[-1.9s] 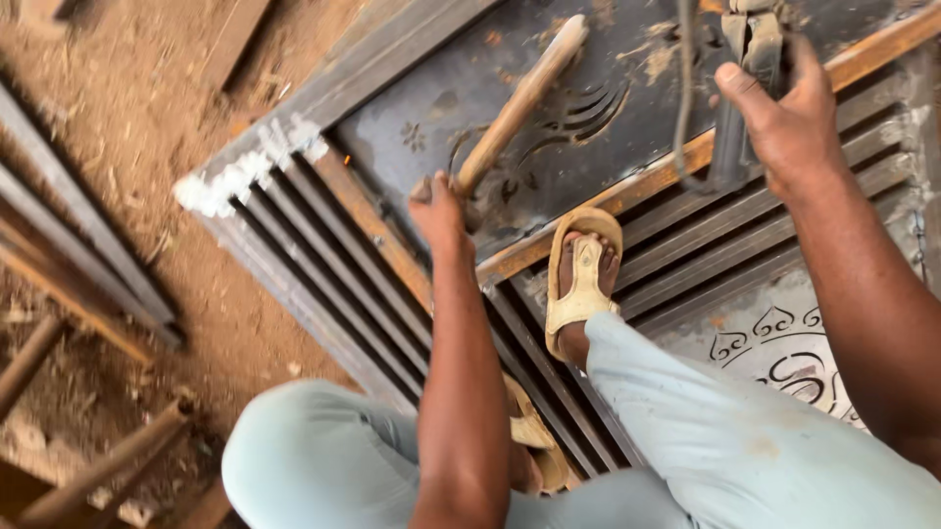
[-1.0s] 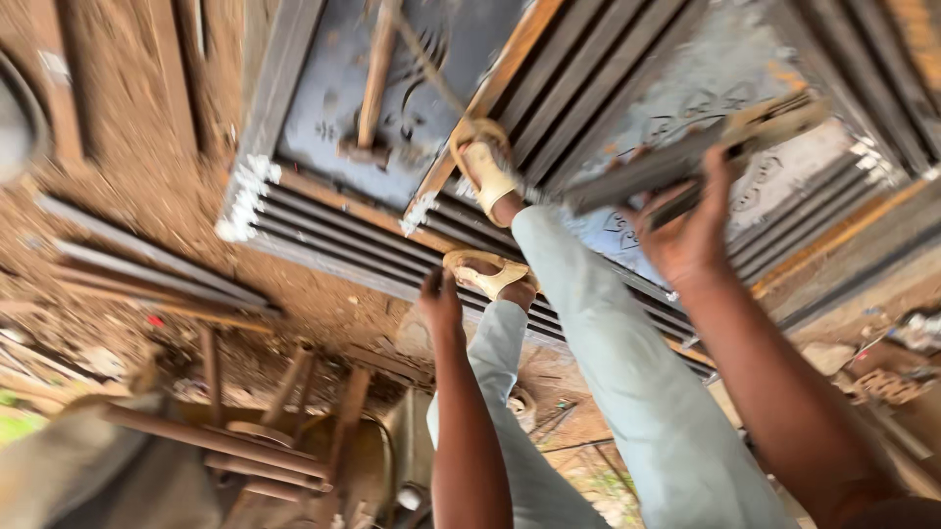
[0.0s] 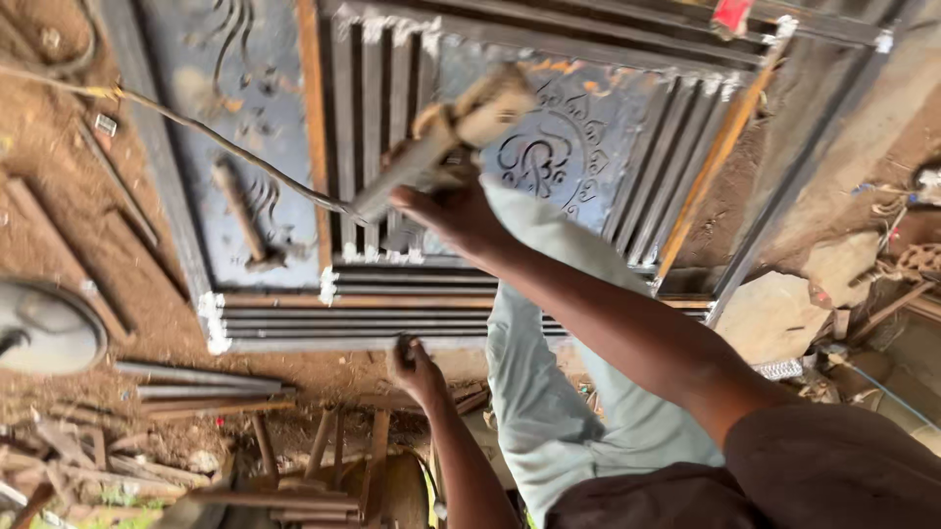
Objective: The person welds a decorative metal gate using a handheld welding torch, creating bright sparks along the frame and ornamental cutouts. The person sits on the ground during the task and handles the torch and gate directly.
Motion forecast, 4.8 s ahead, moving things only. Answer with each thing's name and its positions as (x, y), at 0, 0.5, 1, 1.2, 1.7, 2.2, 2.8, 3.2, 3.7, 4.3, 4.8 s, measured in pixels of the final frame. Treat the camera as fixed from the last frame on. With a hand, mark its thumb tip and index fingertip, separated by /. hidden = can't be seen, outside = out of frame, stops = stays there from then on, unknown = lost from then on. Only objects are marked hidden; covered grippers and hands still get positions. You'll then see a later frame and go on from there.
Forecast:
welding electrode holder with cable: (438, 147) (433, 116) (441, 134) (449, 106) (452, 24) outside (489, 98) (477, 133) (436, 72) (350, 166) (234, 198)
red Weldex electrode box: (731, 15) (731, 15) (720, 45) (718, 61) outside outside (419, 63) (341, 88) (333, 61) (483, 104) (483, 104)
thin welding rod: hidden hidden hidden hidden hidden hidden hidden (572, 26) (417, 129) (264, 231) (115, 224)
left hand: (410, 336)/(395, 333) (426, 156)/(415, 149) (402, 101)/(409, 122) (411, 84)/(422, 109) outside/(402, 7) outside (411, 23)/(379, 9) (331, 80)/(350, 95) (311, 90)/(345, 107) (318, 250)/(339, 204) (283, 234)/(280, 228)
right hand: (396, 202)/(392, 164) (424, 141)/(421, 100) (678, 92)/(710, 92) (691, 91)/(717, 109) outside outside outside (602, 13)/(607, 29) (907, 18)/(931, 35) (394, 235)/(378, 208) (281, 313)/(257, 279)

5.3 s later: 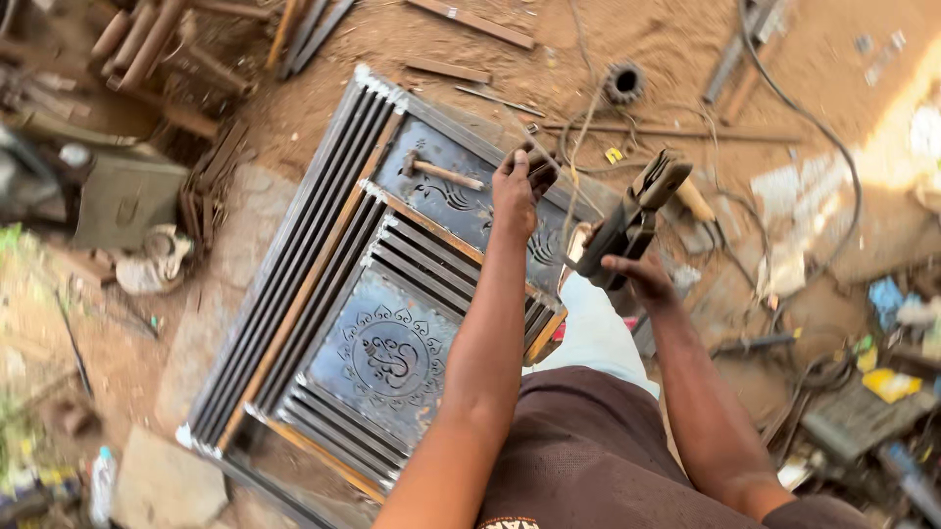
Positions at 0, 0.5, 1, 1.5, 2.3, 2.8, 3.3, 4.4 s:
wooden-handled hammer: (441, 173) (441, 173) (441, 173) (441, 173) (441, 173) (441, 173) (425, 149) (390, 96)
welding electrode holder with cable: (629, 217) (572, 176) (487, 178) (495, 172) (553, 147) (561, 162) (563, 178) (515, 167)
thin welding rod: (541, 150) (402, 223) (396, 211) (395, 223) (528, 102) (565, 116) (549, 144) (488, 142)
left hand: (520, 148)/(530, 137) (419, 156)/(425, 163) (405, 202)/(402, 199) (393, 203)/(390, 206) (454, 240)/(453, 242) (471, 173)/(462, 178) unknown
right hand: (605, 260)/(598, 223) (571, 210)/(550, 205) (502, 191)/(484, 188) (496, 200)/(505, 178) (539, 161)/(546, 151) (541, 181)/(559, 156) (544, 199)/(559, 178) (512, 183)/(518, 164)

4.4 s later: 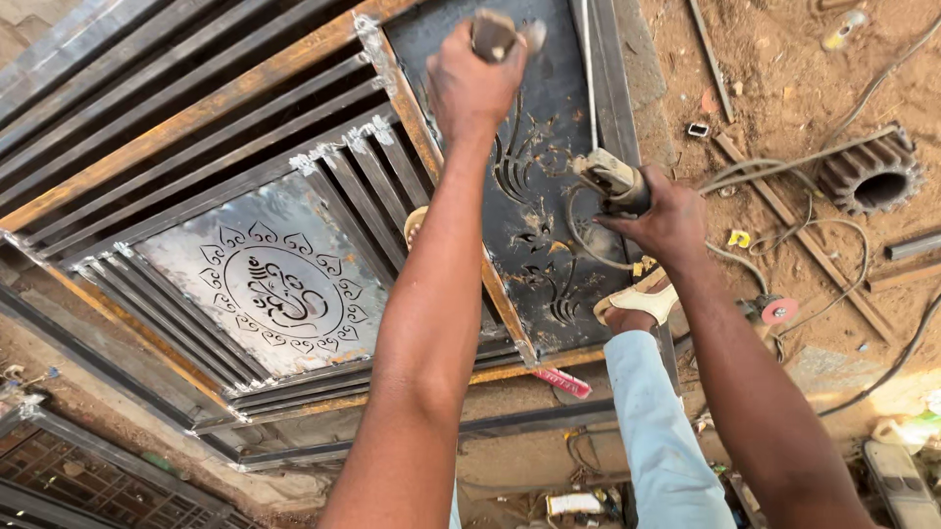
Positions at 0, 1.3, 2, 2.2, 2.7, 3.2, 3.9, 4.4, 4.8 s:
welding electrode holder with cable: (620, 185) (565, 163) (602, 154) (571, 182) (579, 167) (578, 164) (582, 161) stops
thin welding rod: (590, 73) (560, 67) (597, 47) (561, 96) (569, 85) (574, 80) (579, 75) stops
left hand: (524, 32)/(488, 29) outside outside outside outside outside (603, 3)/(557, 2) (605, 8)/(554, 5) (607, 14)/(552, 5)
right hand: (598, 220)/(631, 184) (552, 202)/(590, 171) (563, 195)/(601, 163) (557, 211)/(595, 183) (566, 195)/(601, 172) (562, 198)/(600, 172) stops

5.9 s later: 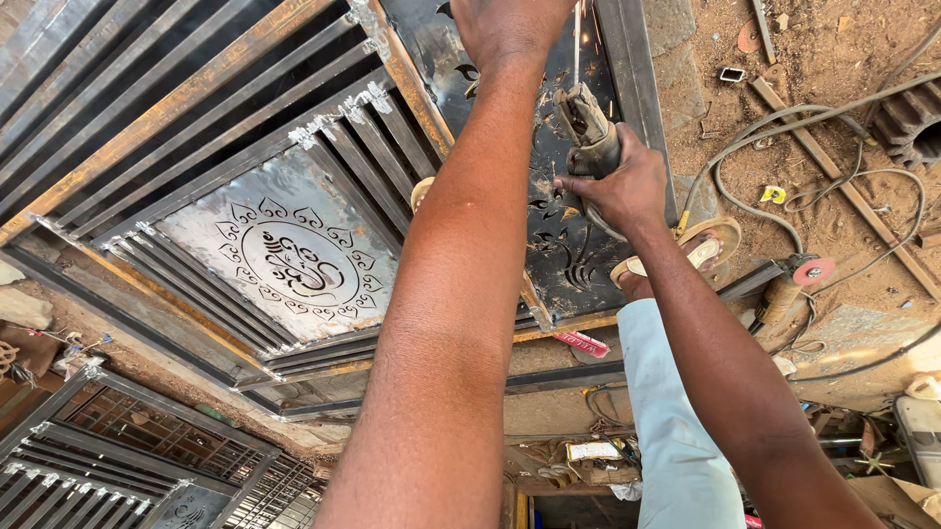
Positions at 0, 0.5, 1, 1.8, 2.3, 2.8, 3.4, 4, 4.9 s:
wooden-handled hammer: hidden hidden hidden outside outside outside outside outside (572, 3)
welding electrode holder with cable: (591, 135) (570, 171) (584, 180) (586, 174) (579, 172) (580, 169) (584, 164) (587, 161) (599, 154)
thin welding rod: (576, 44) (541, 80) (569, 78) (572, 72) (571, 78) (574, 78) (577, 73) (581, 70) (597, 58)
right hand: (557, 185)/(596, 138) (563, 202)/(593, 161) (576, 210)/(608, 179) (573, 208)/(606, 173) (567, 207)/(602, 166) (566, 205)/(602, 170) (565, 204)/(601, 166) (563, 203)/(604, 166) (564, 194)/(602, 159)

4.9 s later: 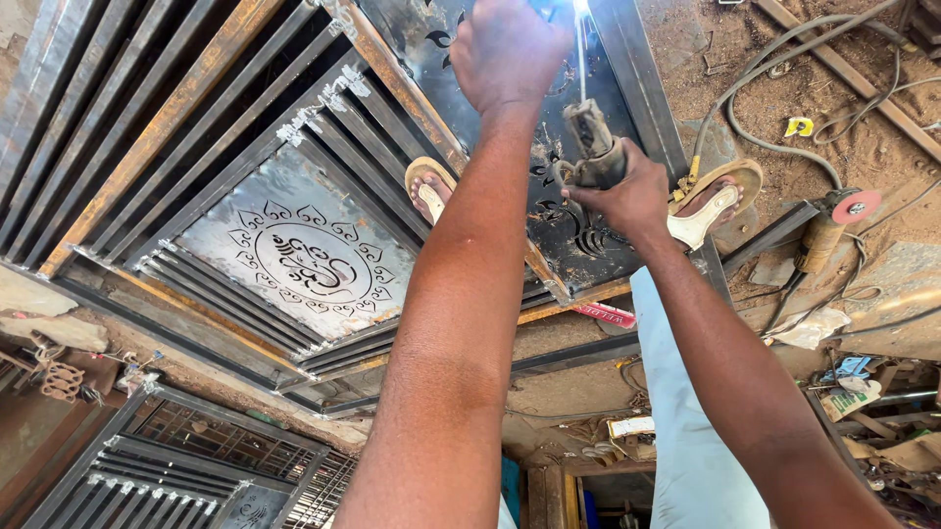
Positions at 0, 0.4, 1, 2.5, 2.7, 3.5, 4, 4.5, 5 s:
wooden-handled hammer: (544, 9) outside (609, 36) (644, 44) (645, 43) (644, 43) (645, 45) stops
welding electrode holder with cable: (595, 148) (633, 215) (657, 220) (641, 166) (645, 163) (654, 153) stops
thin welding rod: (581, 56) (585, 96) (654, 121) (646, 79) (651, 82) stops
left hand: outside/(520, 19) outside (635, 36)/(603, 29) (650, 59)/(628, 33) (652, 60)/(633, 26) (652, 60)/(627, 25) stops
right hand: (565, 191)/(600, 152) (620, 251)/(641, 204) (648, 249)/(684, 224) (611, 198)/(635, 169) (613, 198)/(636, 169) (617, 187)/(644, 157) stops

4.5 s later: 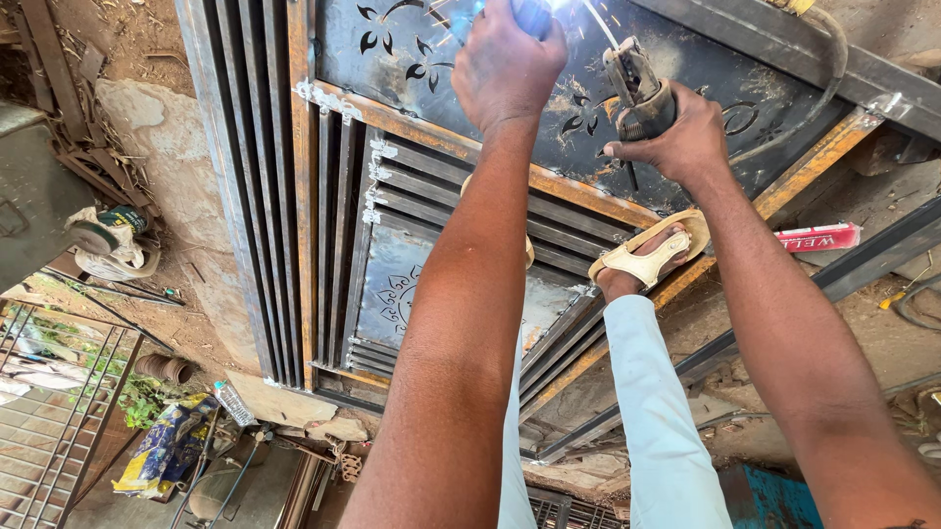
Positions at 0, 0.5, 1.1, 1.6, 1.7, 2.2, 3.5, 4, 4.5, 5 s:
wooden-handled hammer: (531, 18) (532, 20) (538, 25) (545, 32) (552, 31) (605, 41) (594, 29) stops
welding electrode holder with cable: (643, 96) (639, 95) (632, 102) (643, 127) (668, 139) (676, 176) (685, 124) (672, 125) stops
thin welding rod: (600, 25) (603, 25) (599, 34) (603, 51) (639, 62) (658, 90) (658, 46) (648, 48) stops
left hand: (547, 22)/(504, 14) (550, 22)/(505, 16) (553, 25)/(512, 18) (565, 21)/(530, 28) (572, 23)/(531, 33) (615, 48)/(585, 29) (605, 44)/(576, 13) (603, 44)/(573, 19) stops
right hand: (611, 152)/(641, 106) (610, 150)/(643, 106) (605, 159)/(648, 105) (619, 174)/(652, 122) (642, 190)/(677, 140) (665, 209)/(701, 174) (641, 164)/(669, 133) (632, 165)/(669, 128) stops

